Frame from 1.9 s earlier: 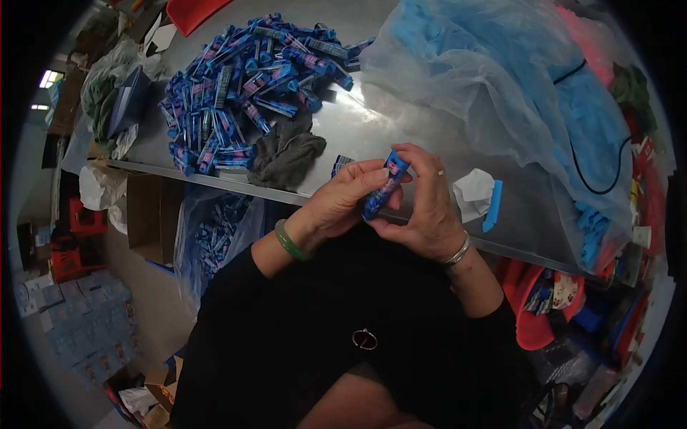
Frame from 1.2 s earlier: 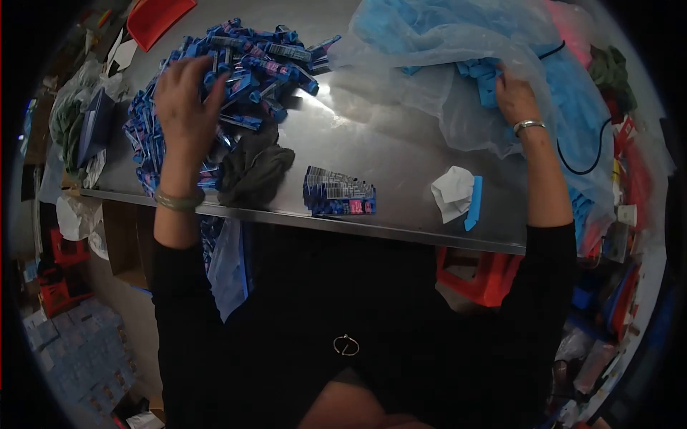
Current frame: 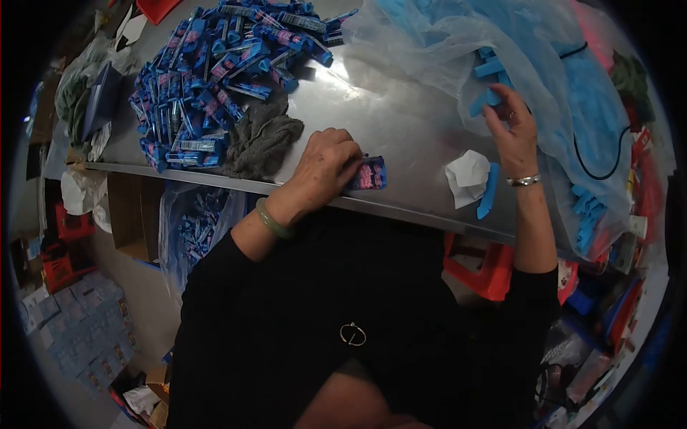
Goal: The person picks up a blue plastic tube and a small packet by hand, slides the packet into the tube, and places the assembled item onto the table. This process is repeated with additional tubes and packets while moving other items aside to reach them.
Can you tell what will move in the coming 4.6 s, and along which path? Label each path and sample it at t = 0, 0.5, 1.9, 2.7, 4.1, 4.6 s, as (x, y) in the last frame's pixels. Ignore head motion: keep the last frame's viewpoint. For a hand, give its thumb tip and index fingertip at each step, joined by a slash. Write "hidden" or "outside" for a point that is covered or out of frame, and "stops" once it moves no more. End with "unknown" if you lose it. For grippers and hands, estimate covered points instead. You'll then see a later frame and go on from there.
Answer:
light blue plastic tube: (485, 102) (462, 107) (380, 163) (381, 160) hidden hidden
blue and pink printed sleeve: (364, 175) (370, 152) (378, 169) (380, 163) hidden hidden
light blue plastic tube: hidden hidden hidden hidden (488, 102) (449, 120)
blue and pink printed sleeve: hidden hidden hidden hidden (362, 175) (373, 153)
left hand: (356, 162)/(356, 159) (359, 150)/(359, 145) (380, 146)/(395, 146) (383, 147)/(405, 151) (353, 161)/(352, 161) (360, 157)/(363, 151)
right hand: (486, 108)/(491, 86) (478, 114)/(477, 101) (374, 200)/(395, 131) (397, 192)/(430, 108) (484, 111)/(495, 104) (470, 124)/(459, 112)

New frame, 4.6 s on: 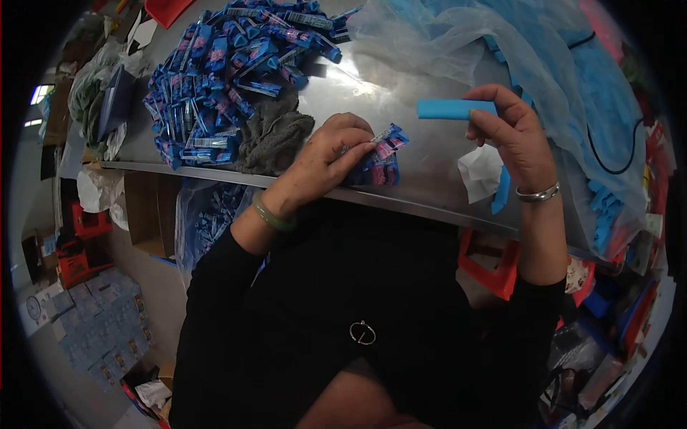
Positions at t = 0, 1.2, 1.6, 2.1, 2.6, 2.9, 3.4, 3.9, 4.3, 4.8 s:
light blue plastic tube: (456, 109) (398, 143) (392, 156) (392, 155) hidden hidden hidden hidden hidden hidden
blue and pink printed sleeve: (381, 146) (383, 148) (389, 160) (391, 157) hidden hidden hidden hidden hidden hidden
light blue plastic tube: hidden hidden hidden hidden (527, 99) (528, 99) (507, 107) (437, 117) (436, 122) (413, 131)
blue and pink printed sleeve: hidden hidden hidden hidden (367, 175) (375, 170) (372, 166) (387, 147) stops
left hand: (369, 150)/(371, 144) (392, 159)/(398, 145) (390, 148)/(407, 149) (389, 144)/(408, 145) (238, 11)/outside (368, 164)/(365, 148) (365, 153)/(364, 151) (376, 149)/(378, 143) (376, 148)/(381, 145) (396, 153)/(402, 138)
right hand: (477, 113)/(466, 101) (424, 131)/(426, 122) (386, 189)/(406, 122) (394, 185)/(427, 108) (535, 98)/(541, 87) (519, 102)/(531, 99) (522, 115)/(525, 104) (477, 102)/(461, 90) (466, 109)/(453, 93) (440, 134)/(431, 105)

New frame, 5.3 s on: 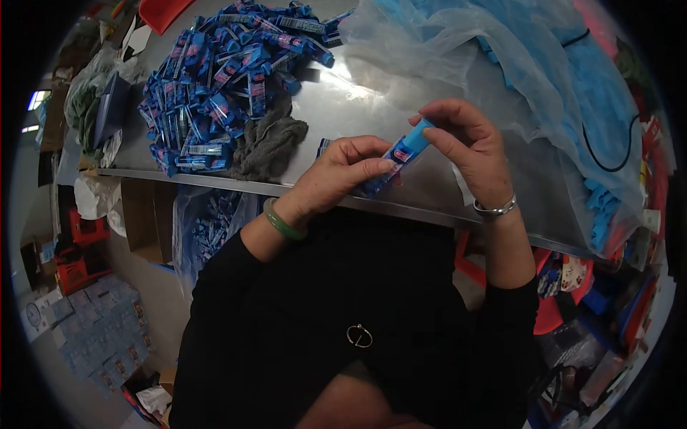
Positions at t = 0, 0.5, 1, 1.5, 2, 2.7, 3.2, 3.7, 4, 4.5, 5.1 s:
light blue plastic tube: (407, 147) (389, 154) (389, 165) (389, 165) (262, 13) hidden hidden hidden hidden hidden hidden
blue and pink printed sleeve: (390, 166) (387, 157) (388, 167) (388, 167) (263, 12) hidden hidden hidden hidden hidden hidden
light blue plastic tube: hidden hidden hidden hidden hidden (508, 76) (483, 102) (439, 124) (430, 125) (399, 134) (397, 143)
blue and pink printed sleeve: hidden hidden hidden hidden hidden (370, 171) (372, 168) (390, 148) (386, 145) (395, 137) (396, 146)
left hand: (392, 165)/(403, 163) (388, 147)/(400, 144) (384, 148)/(412, 152) (386, 153)/(412, 155) (266, 24)/(266, 12) (360, 161)/(355, 153) (360, 156)/(358, 155) (367, 152)/(371, 146) (368, 150)/(375, 143) (394, 149)/(399, 141) (398, 146)/(406, 147)
right hand: (429, 134)/(421, 113) (384, 192)/(407, 124) (384, 200)/(407, 129) (384, 198)/(406, 134) (487, 100)/(494, 82) (506, 84)/(520, 75) (504, 111)/(505, 95) (477, 103)/(461, 95) (457, 100)/(450, 96) (413, 106)/(420, 109) (386, 179)/(414, 108)

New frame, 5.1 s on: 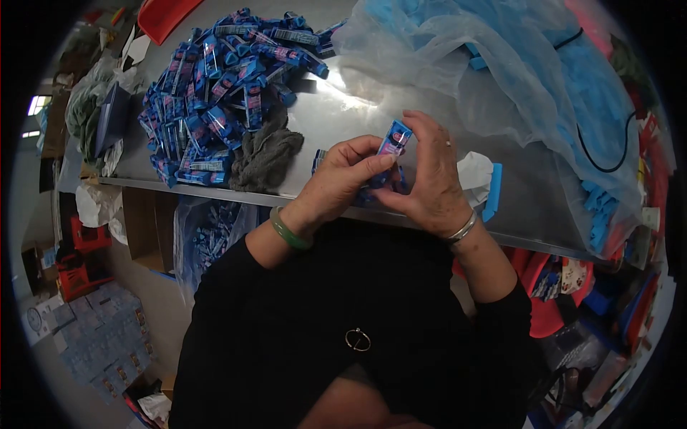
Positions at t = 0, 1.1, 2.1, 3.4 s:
light blue plastic tube: (389, 153) (246, 45) hidden hidden
blue and pink printed sleeve: (388, 157) (245, 47) hidden hidden
left hand: (389, 157)/(398, 157) (257, 56)/(250, 42) (361, 164)/(365, 163) (375, 148)/(377, 141)
right hand: (379, 189)/(405, 119) (381, 194)/(399, 154) (474, 213)/(494, 206) (564, 318)/(576, 308)

